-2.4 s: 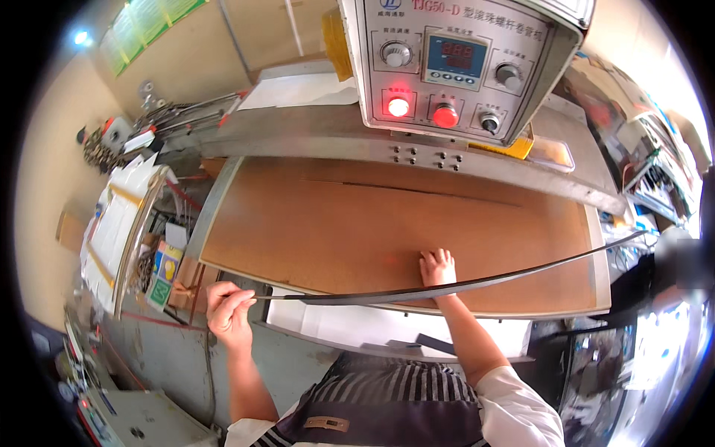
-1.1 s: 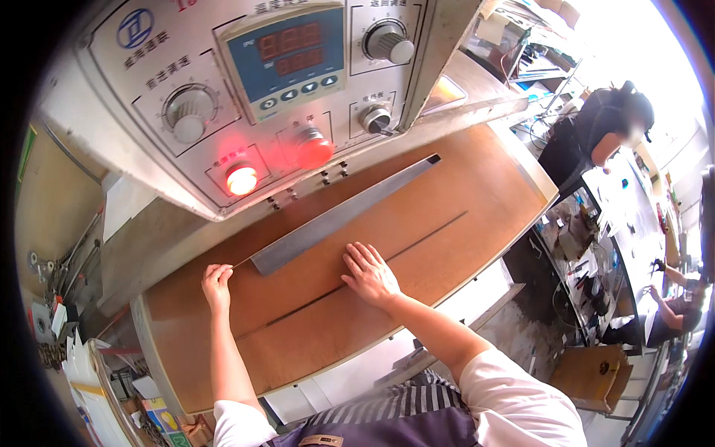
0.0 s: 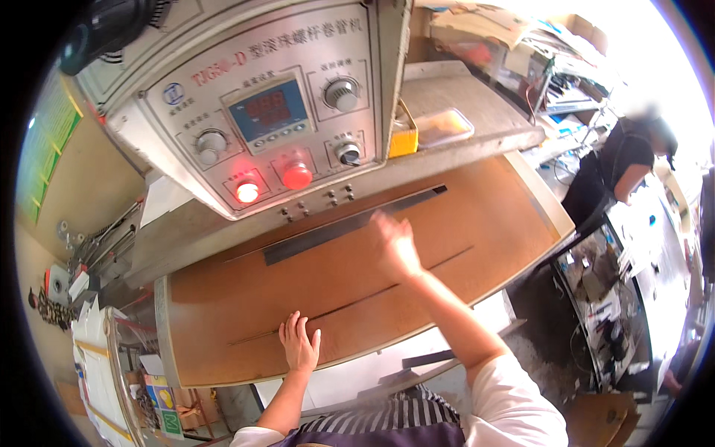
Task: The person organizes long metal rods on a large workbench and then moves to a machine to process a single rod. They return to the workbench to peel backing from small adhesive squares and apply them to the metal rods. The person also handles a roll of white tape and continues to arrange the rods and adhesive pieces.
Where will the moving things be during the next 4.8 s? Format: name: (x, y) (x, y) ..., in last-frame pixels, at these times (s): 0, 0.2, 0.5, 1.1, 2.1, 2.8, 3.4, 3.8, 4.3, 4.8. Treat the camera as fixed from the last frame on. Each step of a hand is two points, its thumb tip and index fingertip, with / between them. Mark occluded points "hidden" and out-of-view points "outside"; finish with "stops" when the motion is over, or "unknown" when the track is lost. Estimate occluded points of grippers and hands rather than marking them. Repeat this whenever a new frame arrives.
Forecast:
thin black wrapped rod: (357, 301) (357, 301) (357, 301) (357, 301) (568, 209) (644, 369) (641, 359) (639, 335) (648, 313) (648, 313)
left hand: (316, 333)/(303, 319) (315, 331)/(300, 317) (319, 325)/(305, 311) (322, 322)/(308, 309) (524, 421)/(517, 429) (575, 413)/(583, 402) (548, 342)/(545, 336) (582, 344)/(580, 340) (611, 350)/(607, 348) (629, 332)/(627, 334)
right hand: (377, 241)/(374, 216) (407, 115)/(394, 80) (414, 269)/(406, 239) (415, 345)/(414, 322) (474, 435)/(491, 415) (588, 443)/(584, 439) (609, 404)/(605, 403) (622, 372)/(621, 372) unknown

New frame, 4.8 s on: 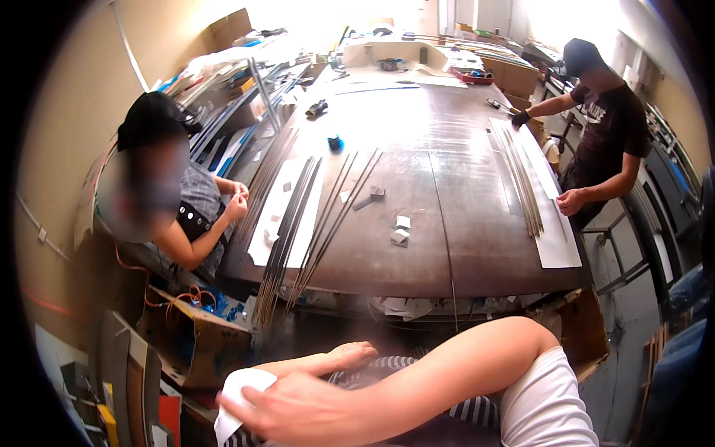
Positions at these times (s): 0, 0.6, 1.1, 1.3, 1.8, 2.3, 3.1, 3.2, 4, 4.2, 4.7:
thin black wrapped rod: (446, 235) (446, 235) (447, 227) (444, 220) (438, 210) (433, 198) stops
left hand: (369, 359)/(375, 356) (382, 292)/(389, 286) (384, 278)/(384, 270) stops
right hand: (269, 441)/(235, 415) (369, 298)/(361, 280) (456, 320)/(465, 317) (456, 319)/(456, 318) (460, 296)/(463, 301) (463, 272)/(470, 261) stops

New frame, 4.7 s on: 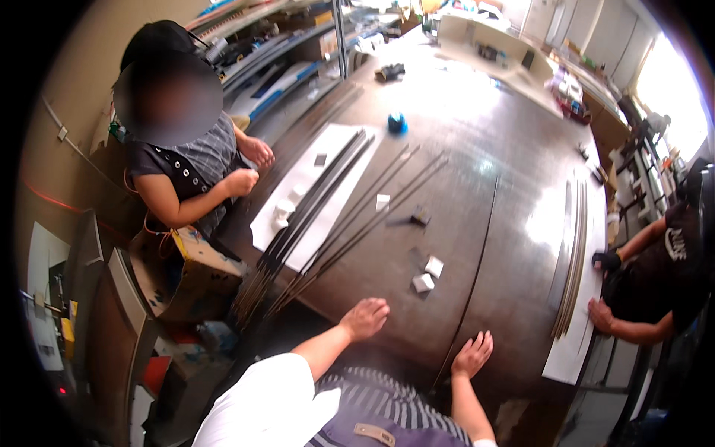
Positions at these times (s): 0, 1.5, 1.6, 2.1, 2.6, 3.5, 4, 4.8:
white backing paper square: (423, 283) (410, 291) (404, 290) (411, 287) (412, 293) (396, 296) (377, 306) (377, 306)
white backing paper square: (433, 266) (433, 266) (433, 266) (422, 277) (420, 289) (401, 294) (380, 303) (380, 303)
left hand: (384, 319)/(386, 311) (408, 307)/(415, 296) (402, 320)/(409, 310) (410, 297)/(415, 279) (410, 294)/(414, 284) (394, 301)/(386, 296) (378, 287)/(371, 272) (380, 201)/(374, 200)

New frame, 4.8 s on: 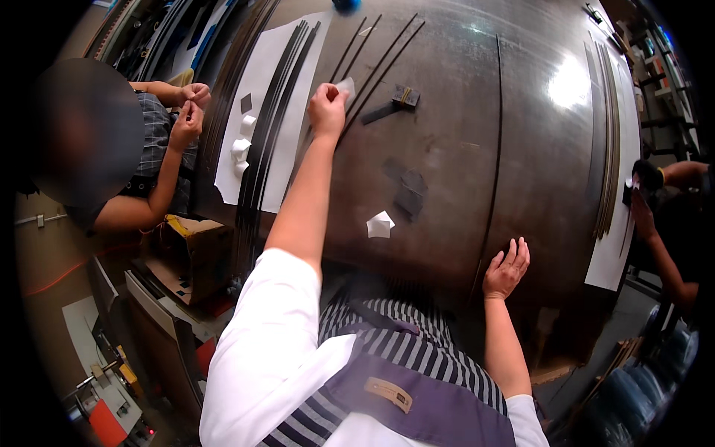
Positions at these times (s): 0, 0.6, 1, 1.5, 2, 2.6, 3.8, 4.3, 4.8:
thin black wrapped rod: (498, 159) (498, 159) (498, 159) (498, 159) (498, 159) (491, 174) (491, 194) (501, 191) (497, 163)
white backing paper square: (380, 226) (384, 229) (401, 252) (454, 316) (565, 338) hidden hidden hidden hidden
white backing paper square: (381, 223) (386, 226) (403, 249) (456, 315) (565, 337) hidden hidden hidden hidden
white backing paper square: (345, 88) (381, 223) (400, 252) (458, 318) (565, 337) hidden hidden hidden hidden
left hand: (348, 93)/(339, 94) (379, 228)/(374, 217) (399, 253)/(395, 245) (447, 320)/(449, 301) (400, 211)/(393, 190) (411, 175)/(406, 156) (429, 263)/(443, 248) (449, 304)/(449, 297) (456, 307)/(454, 302)
right hand: (503, 253)/(515, 240) (505, 250)/(516, 238) (502, 247)/(514, 236) (457, 318)/(463, 301) (566, 344)/(569, 348) (462, 303)/(459, 297) (469, 305)/(463, 305) (450, 317)/(444, 311) (449, 308)/(443, 298)

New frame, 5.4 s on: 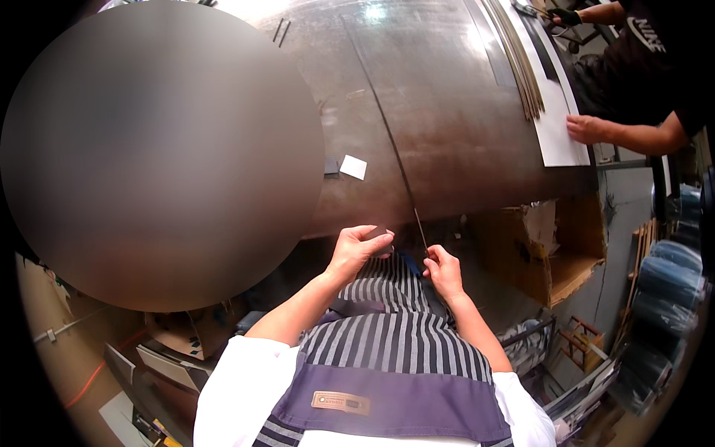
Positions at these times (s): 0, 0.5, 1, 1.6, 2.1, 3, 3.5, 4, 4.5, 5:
thin black wrapped rod: (388, 129) (386, 149) (384, 156) (382, 152) (379, 144) (380, 146) (380, 139) (375, 119) (401, 109) (394, 113)
bunch of thin black wrapped rods: (242, 143) (242, 143) (242, 143) (242, 143) (242, 143) (242, 143) (242, 143) (242, 143) (249, 139) (256, 125)
dark adhesive square: (379, 238) (383, 222) (392, 215) (396, 213) (399, 224) (403, 221) (404, 218) hidden hidden hidden
left hand: (389, 235)/(390, 233) (392, 216)/(392, 213) (402, 209)/(396, 203) (405, 209)/(399, 201) (408, 210)/(405, 210) (406, 215)/(407, 213) (411, 216)/(411, 218) (396, 180)/(385, 173) (239, 245)/(242, 252) (271, 212)/(277, 214)
right hand: (425, 259)/(426, 251) (422, 257)/(417, 245) (421, 266)/(414, 255) (420, 266)/(414, 254) (407, 227)/(402, 234) (419, 253)/(413, 255) (411, 230)/(407, 255) (433, 237)/(430, 235) (452, 236)/(447, 235) (441, 231)/(436, 230)

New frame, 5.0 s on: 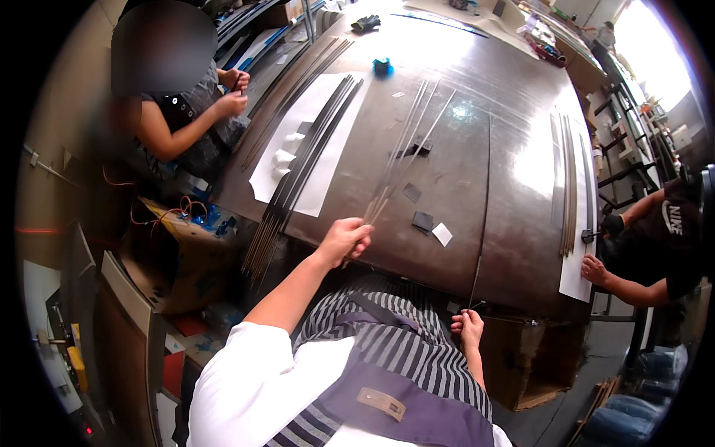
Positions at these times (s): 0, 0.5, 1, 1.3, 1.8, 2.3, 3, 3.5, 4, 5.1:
bunch of thin black wrapped rods: (402, 159) (467, 198) (467, 207) stops
dark adhesive square: (422, 221) (422, 221) (422, 221) (422, 221) (413, 215) (441, 262) (457, 275) (469, 284) (454, 288) (430, 279)
left hand: (371, 228)/(372, 233) (453, 294)/(451, 294) (429, 284)/(433, 275) (417, 231)/(426, 209) (405, 220)/(402, 208) (426, 267)/(423, 255) (450, 292)/(448, 286) (458, 287)/(460, 281) (447, 284)/(448, 279) (428, 268)/(430, 267)
right hand: (466, 312)/(461, 311) (472, 307)/(467, 304) (462, 315)/(463, 309) (464, 311)/(471, 302) (436, 312)/(452, 304) (445, 271)/(450, 266) (482, 277)/(484, 283) (474, 275)/(461, 275) (458, 279)/(442, 287) (441, 270)/(423, 280)

